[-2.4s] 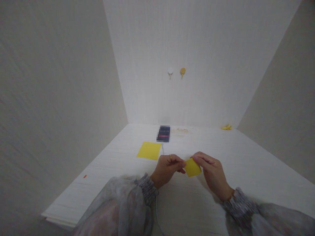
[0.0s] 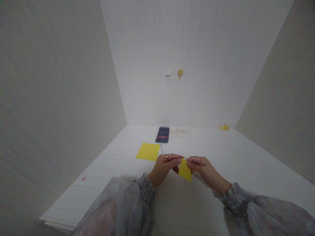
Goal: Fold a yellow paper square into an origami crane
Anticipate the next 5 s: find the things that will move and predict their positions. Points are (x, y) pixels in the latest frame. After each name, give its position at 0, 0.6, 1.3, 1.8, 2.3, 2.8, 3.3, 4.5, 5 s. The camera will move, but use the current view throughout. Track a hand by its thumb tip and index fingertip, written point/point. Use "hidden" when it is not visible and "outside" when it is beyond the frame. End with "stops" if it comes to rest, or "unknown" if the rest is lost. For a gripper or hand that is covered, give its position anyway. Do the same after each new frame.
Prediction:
folded yellow paper: (185, 170) (186, 175) (184, 175) (183, 175) (183, 171) (185, 177) (184, 175) (176, 164) (182, 172)
left hand: (181, 159)/(184, 160) (182, 165)/(182, 163) (181, 165)/(181, 164) (179, 159)/(181, 161) (182, 163)/(181, 165) (185, 167)/(183, 170) (182, 164)/(181, 166) (173, 154)/(173, 158) (181, 160)/(181, 164)
right hand: (186, 163)/(185, 168) (185, 167)/(185, 171) (185, 168)/(184, 173) (184, 167)/(184, 173) (185, 163)/(183, 166) (184, 163)/(184, 168) (184, 163)/(184, 168) (190, 159)/(191, 164) (183, 162)/(183, 167)

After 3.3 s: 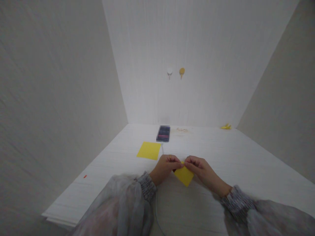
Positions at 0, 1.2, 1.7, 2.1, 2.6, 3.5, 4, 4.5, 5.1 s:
folded yellow paper: (184, 175) (176, 164) (182, 172) (187, 169) (186, 171) (182, 168) (183, 170) (180, 172) (182, 174)
left hand: (183, 165)/(182, 167) (174, 154)/(174, 158) (182, 161)/(182, 165) (181, 159)/(183, 162) (183, 162)/(184, 160) (179, 158)/(179, 162) (180, 161)/(180, 164) (179, 162)/(178, 166) (181, 161)/(180, 167)
right hand: (184, 163)/(185, 169) (190, 160)/(192, 164) (184, 162)/(184, 168) (188, 159)/(187, 165) (187, 162)/(186, 167) (186, 160)/(182, 160) (186, 161)/(186, 164) (188, 166)/(181, 164) (190, 169)/(183, 167)

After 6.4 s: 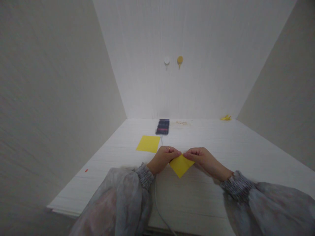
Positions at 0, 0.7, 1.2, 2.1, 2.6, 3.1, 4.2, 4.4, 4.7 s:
folded yellow paper: (181, 165) (181, 167) (181, 167) (178, 162) (176, 162) (180, 166) (184, 174) stops
left hand: (182, 153)/(180, 158) (184, 157)/(182, 158) (184, 157)/(182, 159) (180, 154)/(179, 155) (177, 155)/(175, 155) (182, 157)/(180, 157) (184, 166)/(182, 165) stops
right hand: (184, 154)/(184, 159) (183, 155)/(185, 161) (184, 155)/(185, 161) (187, 153)/(187, 160) (194, 152)/(196, 157) (187, 156)/(187, 160) (191, 166)/(186, 164) (195, 171)/(188, 163) (202, 169)/(195, 162)

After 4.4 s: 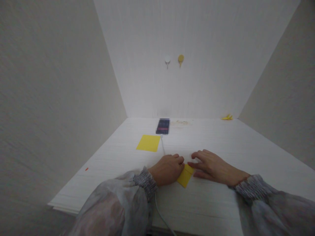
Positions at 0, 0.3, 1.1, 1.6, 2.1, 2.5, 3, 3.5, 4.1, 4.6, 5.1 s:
folded yellow paper: (186, 176) (186, 175) (187, 175) (185, 176) (190, 149) (190, 164) (188, 165) (187, 169) (187, 170) (188, 171) (187, 173)
left hand: (185, 169)/(182, 169) (185, 169)/(182, 169) (183, 168)/(181, 169) (184, 169)/(185, 167) (187, 152)/(189, 158) (188, 159)/(186, 160) (185, 159)/(184, 160) (184, 160)/(184, 162) (184, 158)/(184, 161) (186, 159)/(185, 162) (187, 163)/(185, 164)
right hand: (196, 174)/(189, 165) (203, 172)/(195, 164) (204, 170)/(196, 166) (191, 169)/(191, 164) (192, 163)/(189, 166) (192, 159)/(190, 149) (190, 161)/(187, 159) (191, 163)/(184, 159) (194, 165)/(186, 164) (194, 166)/(185, 163) (187, 163)/(185, 167)

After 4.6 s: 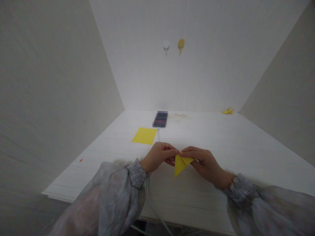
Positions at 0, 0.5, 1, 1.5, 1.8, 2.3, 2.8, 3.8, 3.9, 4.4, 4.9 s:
left hand: (180, 151)/(179, 154) (181, 155)/(179, 157) (180, 155)/(179, 156) (181, 155)/(179, 157) (182, 156)/(180, 157) (179, 155)/(178, 156) (178, 156)/(176, 157) (178, 156)/(177, 157) (179, 157)/(177, 159) (183, 169)/(183, 162) (183, 168)/(183, 161)
right hand: (188, 159)/(179, 156) (181, 156)/(179, 160) (181, 155)/(180, 159) (181, 155)/(180, 160) (181, 156)/(180, 160) (183, 156)/(183, 163) (187, 154)/(187, 164) (188, 160)/(191, 164) (188, 161)/(191, 165) (190, 161)/(195, 167) (190, 167)/(181, 165)

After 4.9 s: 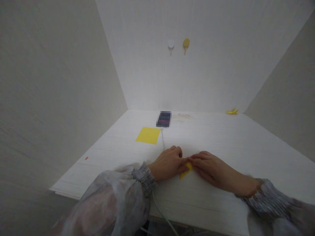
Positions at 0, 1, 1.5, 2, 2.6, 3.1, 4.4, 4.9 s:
folded yellow paper: (186, 168) (189, 170) (191, 166) (188, 163) (185, 149) (180, 141) (180, 144) (181, 144)
left hand: (189, 169)/(189, 162) (191, 170)/(190, 162) (193, 171)/(187, 161) (196, 176)/(193, 155) (188, 151)/(187, 148) (178, 141)/(174, 136) (178, 139)/(174, 138) (179, 140)/(175, 139)
right hand: (197, 168)/(186, 165) (203, 175)/(191, 165) (201, 170)/(193, 159) (200, 166)/(193, 164) (194, 150)/(186, 149) (187, 139)/(185, 136) (184, 146)/(178, 146) (185, 146)/(181, 147)

